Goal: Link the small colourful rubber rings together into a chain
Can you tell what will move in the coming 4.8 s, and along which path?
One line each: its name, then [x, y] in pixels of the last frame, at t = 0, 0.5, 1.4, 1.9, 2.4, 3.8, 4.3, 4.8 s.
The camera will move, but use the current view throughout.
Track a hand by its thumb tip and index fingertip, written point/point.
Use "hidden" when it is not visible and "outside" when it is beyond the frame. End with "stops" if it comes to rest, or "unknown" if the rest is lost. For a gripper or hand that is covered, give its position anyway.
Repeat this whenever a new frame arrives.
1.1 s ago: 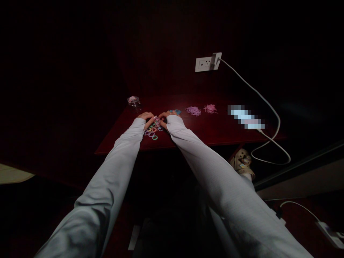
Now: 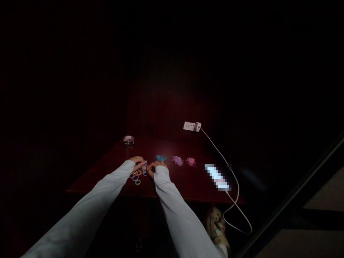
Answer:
left hand: [146, 161]/[141, 167] [146, 160]/[141, 164] [153, 164]/[150, 167] [153, 168]/[151, 171] [154, 168]/[153, 169] [156, 165]/[155, 167] [156, 166]/[156, 168] [154, 164]/[155, 166]
right hand: [149, 169]/[148, 170] [172, 166]/[170, 168] [154, 170]/[153, 165] [155, 172]/[155, 174] [158, 171]/[157, 173] [165, 168]/[164, 176] [164, 169]/[162, 177] [163, 167]/[164, 168]

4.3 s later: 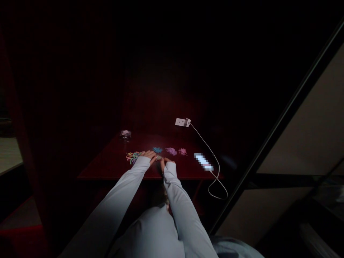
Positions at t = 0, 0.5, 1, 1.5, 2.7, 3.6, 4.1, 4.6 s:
bunch of colourful rubber rings: [133, 157] [133, 157] [133, 157] [133, 157] [133, 157] [133, 157] [143, 159] [144, 161]
left hand: [154, 156]/[154, 158] [153, 154]/[153, 156] [151, 153]/[151, 156] [150, 155]/[151, 157] [143, 148]/[144, 154] [132, 149]/[136, 150] [139, 156]/[144, 154] unknown
right hand: [162, 158]/[160, 164] [161, 156]/[161, 157] [153, 157]/[153, 153] [154, 158]/[153, 148] [167, 142]/[165, 144] [158, 155]/[158, 155] [140, 168]/[137, 161] [142, 167]/[139, 161]

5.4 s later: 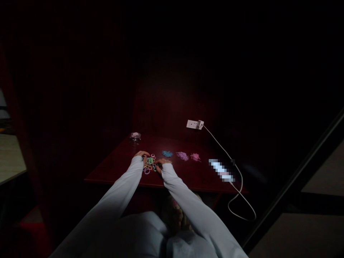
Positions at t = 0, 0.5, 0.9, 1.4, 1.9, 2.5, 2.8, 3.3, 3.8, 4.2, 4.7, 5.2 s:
left hand: [145, 157]/[149, 156] [146, 156]/[149, 156] [145, 157]/[149, 155] [144, 157]/[149, 156] [150, 156]/[152, 158] [149, 155]/[151, 158] [147, 154]/[149, 157] [137, 148]/[142, 153] [148, 153]/[147, 162] [148, 153]/[149, 161] [147, 153]/[150, 156] [152, 156]/[151, 161]
right hand: [155, 166]/[153, 164] [153, 164]/[149, 163] [147, 164]/[147, 163] [150, 161]/[150, 162] [152, 157]/[152, 159] [153, 157]/[152, 159] [151, 158]/[151, 159] [163, 154]/[160, 155] [150, 157]/[148, 157] [152, 156]/[151, 157] [178, 156]/[176, 156] [173, 156]/[170, 156]

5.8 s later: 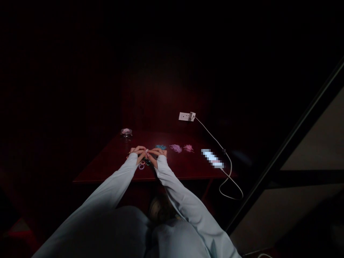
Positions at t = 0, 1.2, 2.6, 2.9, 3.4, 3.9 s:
left hand: [146, 152]/[145, 158] [147, 158]/[149, 157] [139, 153]/[140, 155] [140, 154]/[142, 155] [132, 150]/[136, 154] [142, 154]/[145, 156]
right hand: [147, 152]/[147, 152] [164, 153]/[163, 153] [141, 157]/[142, 158] [142, 155]/[143, 156] [140, 160]/[141, 161] [142, 157]/[143, 158]

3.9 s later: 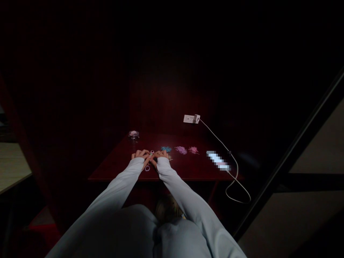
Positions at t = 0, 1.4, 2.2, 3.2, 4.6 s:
left hand: [149, 156]/[151, 158] [141, 150]/[144, 152] [144, 152]/[146, 158] [144, 152]/[146, 158] [147, 158]/[149, 157]
right hand: [149, 158]/[150, 159] [145, 168]/[144, 165] [152, 165]/[154, 165] [151, 165]/[152, 165] [151, 159]/[154, 154]

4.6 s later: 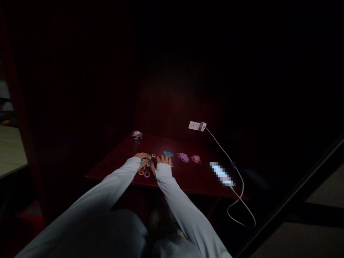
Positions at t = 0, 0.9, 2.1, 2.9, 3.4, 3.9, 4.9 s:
left hand: [147, 161]/[149, 160] [138, 155]/[142, 155] [142, 154]/[145, 157] [142, 154]/[143, 159] [143, 154]/[144, 160] [144, 157]/[144, 160] [142, 158]/[142, 161]
right hand: [151, 163]/[154, 158] [152, 163]/[150, 157] [147, 156]/[148, 158] [149, 155]/[148, 157] [153, 154]/[151, 156] [171, 149]/[171, 152] [164, 164]/[165, 167]

